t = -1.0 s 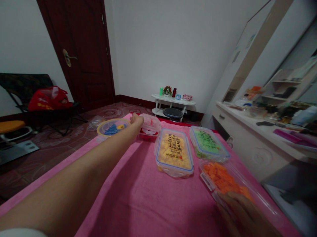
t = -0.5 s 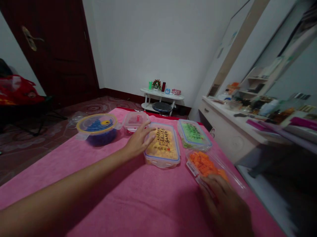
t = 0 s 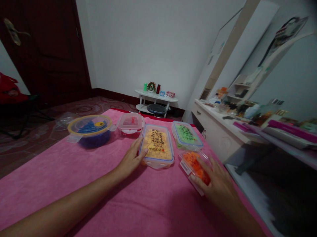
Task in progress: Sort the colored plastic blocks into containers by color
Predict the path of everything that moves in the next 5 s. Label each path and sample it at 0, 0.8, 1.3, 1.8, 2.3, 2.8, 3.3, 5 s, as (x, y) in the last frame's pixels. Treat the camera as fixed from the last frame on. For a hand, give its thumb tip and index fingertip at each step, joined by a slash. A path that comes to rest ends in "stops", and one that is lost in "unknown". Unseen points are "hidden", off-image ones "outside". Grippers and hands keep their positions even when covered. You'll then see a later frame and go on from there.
clear box of orange blocks: (197, 170) (197, 171) (203, 175) (211, 180) (218, 180) stops
left hand: (146, 149)/(145, 138) (152, 151)/(150, 140) (153, 152)/(150, 141) (140, 142)/(143, 132) (138, 133)/(140, 125) (138, 137)/(141, 125) (146, 147)/(151, 144) unknown

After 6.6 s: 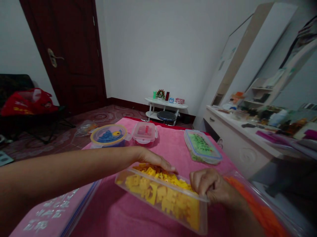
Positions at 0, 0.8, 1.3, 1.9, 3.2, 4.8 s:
large clear rectangular container: (162, 194) (166, 177) (166, 172) (164, 177) (68, 227) hidden
bunch of yellow blocks: (162, 191) (163, 180) (163, 175) stops
left hand: (174, 171)/(179, 177) (177, 170)/(182, 169) unknown
right hand: (205, 202)/(200, 201) (194, 180)/(189, 172) (194, 172)/(187, 164) (191, 163)/(183, 158) (154, 214)/(156, 168) unknown

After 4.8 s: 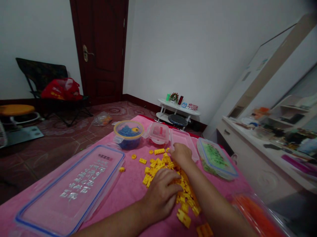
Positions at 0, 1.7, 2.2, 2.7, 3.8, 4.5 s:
small clear rectangular container: (159, 137) (159, 137) (155, 135) (159, 136) (199, 169) (214, 170)
red-rimmed rectangular lid: (159, 132) (107, 159) (87, 186) stops
bunch of red blocks: (159, 138) (159, 138) (154, 134) (159, 134) (196, 171) (193, 195)
left hand: (175, 192)/(185, 191) (172, 181)/(178, 175) (169, 182)/(177, 181) (168, 181)/(177, 181) (191, 220)/(189, 179) (185, 200)/(178, 192)

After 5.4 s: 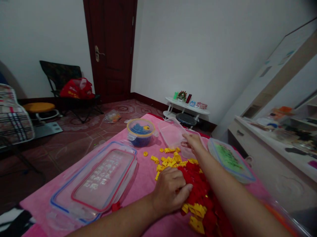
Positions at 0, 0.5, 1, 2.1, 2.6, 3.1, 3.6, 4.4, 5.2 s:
round clear container: (141, 136) (141, 136) (141, 136) (141, 136) (141, 136) (142, 136) (141, 128) (245, 189) (229, 172)
yellow-rimmed round lid: (141, 127) (141, 127) hidden (146, 126) (181, 124) (202, 148) stops
bunch of blue blocks: (141, 136) (141, 136) (141, 136) (141, 136) (141, 136) (144, 141) (141, 127) (240, 186) (196, 176)
left hand: (191, 185)/(181, 193) (193, 168)/(184, 189) (162, 114)/(159, 147) (140, 125)/(136, 121) (167, 122)/(167, 120) (159, 124)/(158, 116) (136, 128)/(136, 126) (203, 166)/(203, 161) (182, 148)/(187, 153)
right hand: (183, 134)/(185, 136) (172, 151)/(171, 147) unknown

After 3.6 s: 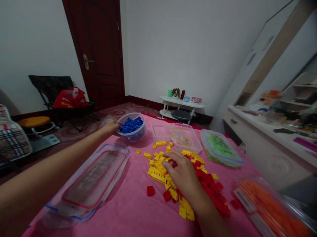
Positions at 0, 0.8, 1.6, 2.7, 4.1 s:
round clear container: (132, 128) (224, 169) (208, 155) (200, 150) (142, 134)
bunch of blue blocks: (132, 126) (221, 168) (183, 164) (178, 171) (178, 171)
left hand: (126, 128)/(126, 126) (188, 154)/(190, 150) (168, 140)/(176, 145) (166, 138)/(171, 148) (135, 123)/(129, 128)
right hand: (165, 161)/(162, 154) (228, 158)/(245, 147) (198, 151)/(211, 140) (189, 157)/(197, 138) (186, 147)/(184, 142)

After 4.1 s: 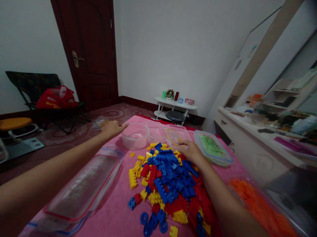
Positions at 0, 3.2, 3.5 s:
yellow-rimmed round lid: (175, 136) (78, 181) (78, 181)
right hand: (180, 149)/(178, 144) (219, 151)/(227, 152) (210, 163)/(210, 148)

